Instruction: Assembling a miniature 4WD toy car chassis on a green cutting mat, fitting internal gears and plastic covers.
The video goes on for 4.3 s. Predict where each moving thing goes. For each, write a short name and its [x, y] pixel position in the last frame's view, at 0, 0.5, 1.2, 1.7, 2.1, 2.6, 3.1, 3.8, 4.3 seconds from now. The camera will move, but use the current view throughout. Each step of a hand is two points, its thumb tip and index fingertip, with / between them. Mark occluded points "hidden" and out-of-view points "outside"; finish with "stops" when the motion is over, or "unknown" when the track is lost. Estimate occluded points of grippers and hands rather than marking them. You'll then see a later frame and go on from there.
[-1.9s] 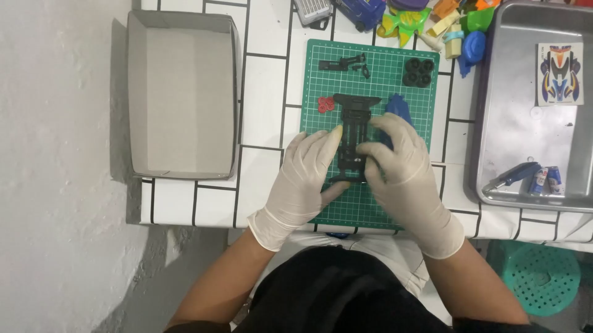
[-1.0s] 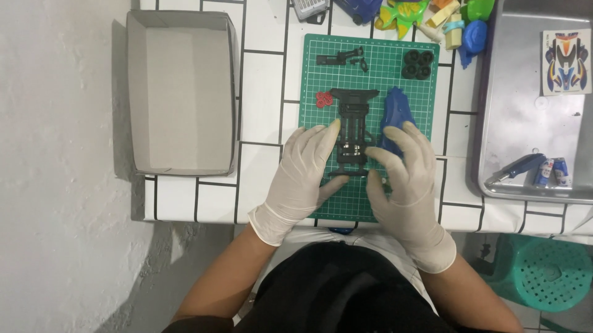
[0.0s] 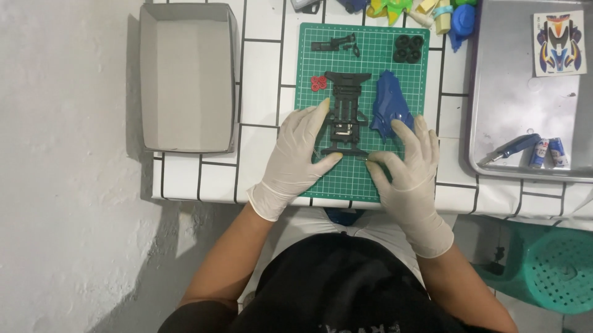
small metal contact piece: hidden [392, 158] [361, 149] [364, 142] [359, 153] [360, 137] [349, 124] [355, 92] hidden
left hand: [344, 154]/[326, 100] [353, 171]/[336, 106] [362, 154]/[362, 157] [372, 147]/[372, 141] [367, 159]/[364, 154] [362, 140]/[362, 128] [344, 119]/[345, 108] [352, 93]/[353, 83] [336, 85]/[341, 65]
right hand: [369, 161]/[373, 160] [395, 161]/[396, 156] [366, 145]/[363, 136] [365, 147]/[367, 141] [358, 155]/[358, 156] [365, 141]/[363, 139] [356, 126]/[357, 123] [360, 97]/[358, 93] [363, 86]/[362, 88]

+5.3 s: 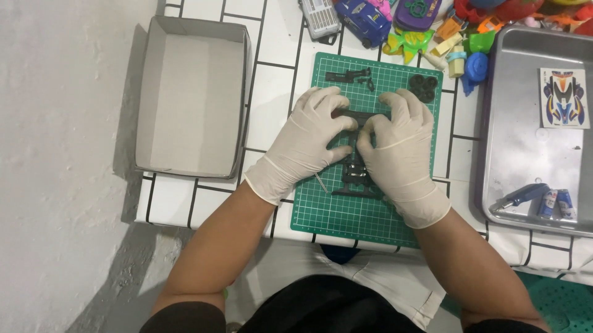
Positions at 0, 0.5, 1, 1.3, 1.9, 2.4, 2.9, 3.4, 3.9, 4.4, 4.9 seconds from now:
left hand: [353, 150]/[353, 130] [353, 149]/[354, 130] [354, 149]/[356, 130] [347, 118]/[352, 102] [325, 105]/[329, 106] [330, 119]/[336, 105] [339, 122]/[340, 97] [340, 119]/[338, 100] [345, 97]/[347, 84] [337, 77]/[341, 63] [338, 101]/[345, 86]
right hand: [370, 131]/[373, 134] [377, 138]/[373, 134] [371, 139]/[368, 135] [384, 130]/[378, 124] [436, 115]/[445, 125] [465, 116]/[468, 110] [444, 109]/[437, 106] [445, 106]/[439, 100] [438, 110]/[445, 78] [436, 105]/[434, 84] [434, 103]/[432, 92]

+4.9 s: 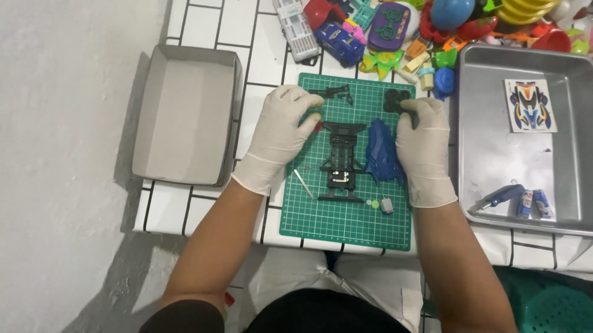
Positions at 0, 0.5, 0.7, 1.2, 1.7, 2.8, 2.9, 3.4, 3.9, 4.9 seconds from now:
thin metal axle: [304, 183] [304, 183] [304, 183] [304, 183] [304, 183] [299, 188] [298, 189] [272, 166] [275, 167] [365, 110]
left hand: [319, 114]/[323, 101] [309, 178]/[290, 138] [308, 177]/[292, 140] [297, 182]/[291, 150] [297, 183]/[293, 152] [300, 174]/[295, 145] [304, 178]/[297, 145] [291, 187]/[276, 187] [282, 186]/[278, 191] [362, 113]/[365, 108]
right hand: [407, 114]/[404, 104] [408, 115]/[404, 106] [408, 114]/[404, 107] [409, 114]/[406, 106] [410, 114]/[407, 106] [410, 115]/[407, 107] [411, 115]/[407, 107] [410, 115]/[407, 107] [406, 116]/[409, 101] [391, 114]/[401, 97]

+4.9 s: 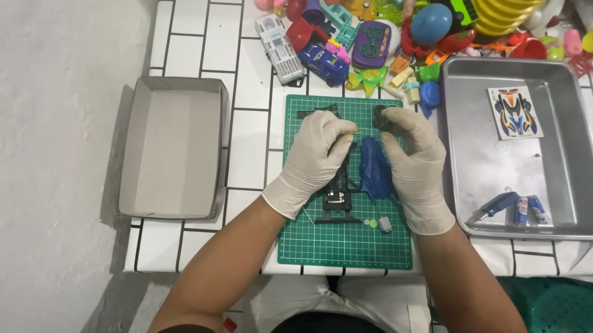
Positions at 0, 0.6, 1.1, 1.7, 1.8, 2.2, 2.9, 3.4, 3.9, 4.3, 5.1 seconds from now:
thin metal axle: [355, 132] [357, 140] [357, 140] [358, 141] [358, 141] [356, 137] [357, 139] [358, 130] [350, 129] [334, 120] [330, 128]
black toy wheel: [383, 122] [370, 138] [370, 139] [368, 144] [368, 144] [379, 137] [375, 140] [381, 132] [375, 133] [342, 129] [330, 132]
left hand: [353, 134]/[355, 130] [354, 141]/[355, 139] [352, 139]/[352, 140] [355, 141]/[353, 147] [356, 141]/[355, 146] [350, 140]/[354, 130] [348, 137]/[349, 137] [346, 135]/[352, 124] [336, 125]/[340, 121] [324, 116]/[328, 115] [331, 117]/[333, 116]
right hand: [381, 133]/[390, 116] [364, 144]/[370, 128] [365, 147]/[370, 126] [363, 149]/[368, 134] [364, 148]/[369, 134] [374, 143]/[381, 128] [374, 143]/[376, 128] [378, 138]/[384, 120] [371, 139]/[375, 121] [398, 127]/[405, 108] [401, 132]/[383, 117]

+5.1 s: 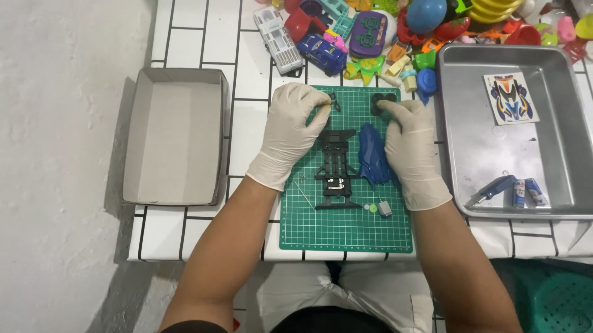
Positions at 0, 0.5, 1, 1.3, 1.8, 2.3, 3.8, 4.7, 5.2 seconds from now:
thin metal axle: [303, 193] [303, 193] [309, 208] [309, 206] [306, 208] [355, 110] [358, 121] stops
black toy wheel: [377, 110] [391, 120] [397, 114] [405, 113] [408, 112] [387, 112] [370, 121] stops
left hand: [329, 105]/[331, 103] [309, 99]/[312, 73] [300, 203]/[305, 198] [301, 197]/[302, 193] [304, 196]/[299, 193] [342, 113]/[353, 104] [342, 115]/[357, 121] [358, 122]/[359, 123] [362, 127]/[359, 129]
right hand: [399, 120]/[380, 105] [384, 121]/[382, 112] [387, 116]/[392, 105] [395, 113]/[402, 98] [396, 113]/[404, 97] [384, 114]/[381, 96] [369, 129]/[371, 111] [374, 128]/[374, 109] [368, 130]/[367, 113]

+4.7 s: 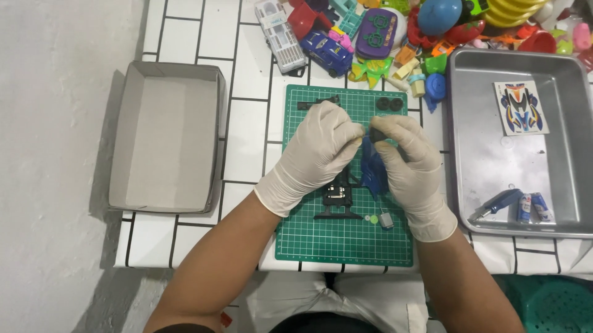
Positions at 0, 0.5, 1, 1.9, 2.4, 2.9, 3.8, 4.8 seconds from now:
black toy wheel: [323, 128] [323, 128] [323, 128] [323, 128] [323, 128] [355, 125] [412, 118] [395, 115]
black toy wheel: [377, 134] [374, 137] [389, 130] [397, 120] [384, 118] stops
left hand: [362, 134]/[363, 135] [366, 138]/[363, 140] [355, 133]/[354, 132] [324, 131]/[296, 54] [317, 113]/[307, 60] [333, 114]/[337, 108] [342, 129]/[342, 87] [333, 113]/[332, 82]
right hand: [378, 139]/[380, 120] [372, 142]/[372, 123] [388, 134]/[387, 116] [391, 120]/[393, 110] [384, 123]/[386, 114] [405, 129]/[400, 117] [425, 109]/[429, 96] [381, 121]/[406, 88]

